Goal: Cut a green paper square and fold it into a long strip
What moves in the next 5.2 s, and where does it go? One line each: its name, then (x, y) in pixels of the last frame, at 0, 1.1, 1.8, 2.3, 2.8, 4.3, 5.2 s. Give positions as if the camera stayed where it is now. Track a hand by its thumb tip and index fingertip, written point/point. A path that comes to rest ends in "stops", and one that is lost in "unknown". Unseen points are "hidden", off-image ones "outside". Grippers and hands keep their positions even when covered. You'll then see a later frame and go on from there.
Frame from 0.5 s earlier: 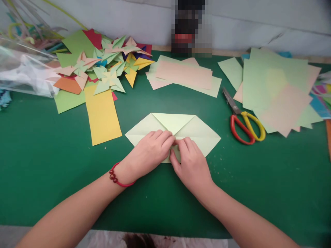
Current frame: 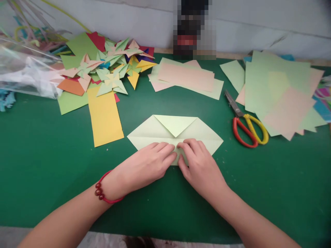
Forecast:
left hand: (166, 162)/(170, 159) (164, 156)/(164, 161) (167, 160)/(168, 157) (164, 159)/(172, 161) (169, 157)/(170, 160) (168, 151)/(166, 152) (168, 149)/(165, 152)
right hand: (183, 155)/(177, 148) (191, 158)/(186, 158) (188, 159)/(187, 159) (191, 160)/(191, 162) (189, 158)/(191, 162) (190, 153)/(196, 159) (191, 149)/(201, 159)

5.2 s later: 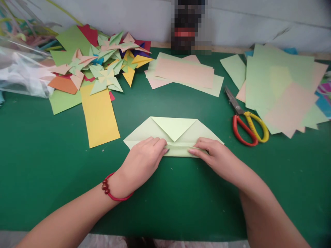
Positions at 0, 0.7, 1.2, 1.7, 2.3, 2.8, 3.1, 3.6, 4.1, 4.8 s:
left hand: (166, 149)/(163, 153) (165, 155)/(164, 159) (166, 155)/(166, 156) (167, 152)/(161, 155) (164, 149)/(160, 151) (163, 147)/(160, 150) (163, 147)/(161, 149) (162, 148)/(164, 145) (164, 150)/(170, 147) (164, 149)/(170, 143)
right hand: (189, 149)/(199, 159) (189, 158)/(189, 159) (189, 158)/(189, 158) (188, 155)/(195, 159) (187, 152)/(197, 157) (189, 147)/(201, 156) (189, 147)/(203, 156) (189, 146)/(202, 154) (193, 143)/(202, 153) (192, 143)/(201, 152)

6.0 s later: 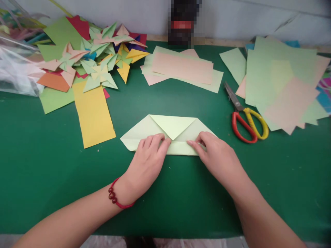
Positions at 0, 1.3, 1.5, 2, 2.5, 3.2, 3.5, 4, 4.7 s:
left hand: (158, 149)/(168, 142) (169, 149)/(169, 143) (169, 149)/(168, 143) (167, 149)/(163, 143) (148, 147)/(152, 145) (163, 148)/(159, 148) (168, 150)/(159, 148) (171, 155)/(159, 147) (164, 147)/(158, 147)
right hand: (189, 142)/(200, 148) (181, 145)/(184, 151) (180, 146)/(184, 152) (180, 145)/(183, 151) (180, 145)/(184, 151) (177, 146)/(183, 151) (175, 150)/(183, 152) (180, 148)/(183, 152) (178, 145)/(183, 152)

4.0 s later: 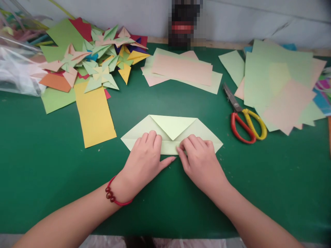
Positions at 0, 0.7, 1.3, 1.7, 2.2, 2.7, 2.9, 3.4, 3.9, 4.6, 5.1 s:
left hand: (171, 155)/(159, 147) (164, 147)/(158, 147) (167, 148)/(158, 147) (166, 148)/(158, 147) (166, 148)/(159, 147) (167, 152)/(160, 148) (166, 152)/(160, 148) (165, 152)/(161, 147) (163, 145)/(162, 148) stops
right hand: (180, 147)/(183, 152) (177, 145)/(183, 151) (173, 150)/(181, 152) (185, 151)/(186, 154) (183, 147)/(187, 151) (178, 149)/(187, 151) (177, 150)/(186, 152) (181, 153)/(181, 152) (181, 150)/(183, 155) (196, 154)/(198, 160) (201, 154)/(203, 160)

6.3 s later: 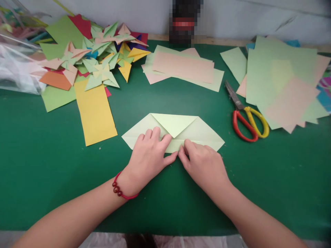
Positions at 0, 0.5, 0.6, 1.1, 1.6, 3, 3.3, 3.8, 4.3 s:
left hand: (173, 150)/(165, 143) (164, 145)/(163, 150) (164, 145)/(163, 150) (170, 151)/(166, 148) (155, 154)/(159, 158) (152, 138)/(144, 148) (146, 142)/(144, 148) (138, 155)/(143, 157) (140, 153)/(136, 162)
right hand: (184, 147)/(189, 155) (181, 147)/(184, 155) (180, 146)/(182, 154) (178, 147)/(181, 153) (175, 149)/(180, 152) stops

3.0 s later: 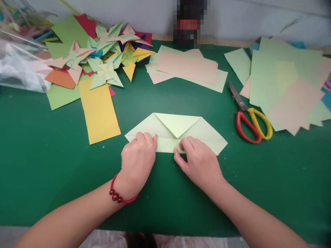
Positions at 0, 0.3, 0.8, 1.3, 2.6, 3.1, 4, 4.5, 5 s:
folded light green paper: (177, 135) (177, 135) (177, 135) (176, 135) (176, 135) (176, 134) (177, 137) (171, 138) (173, 144)
left hand: (156, 137)/(146, 147) (149, 141)/(146, 148) (142, 154)/(146, 156) (143, 152)/(139, 161) (157, 158)/(162, 162) (170, 155)/(179, 149) (162, 140)/(168, 139) (152, 132)/(167, 127) (163, 133)/(176, 129)
right hand: (177, 149)/(183, 152) (178, 148)/(183, 152) (178, 148)/(183, 152) (177, 149)/(183, 153) (190, 145)/(192, 140) (190, 146)/(193, 150) (199, 132)/(198, 130) (203, 132)/(198, 127) (192, 139)/(185, 133)

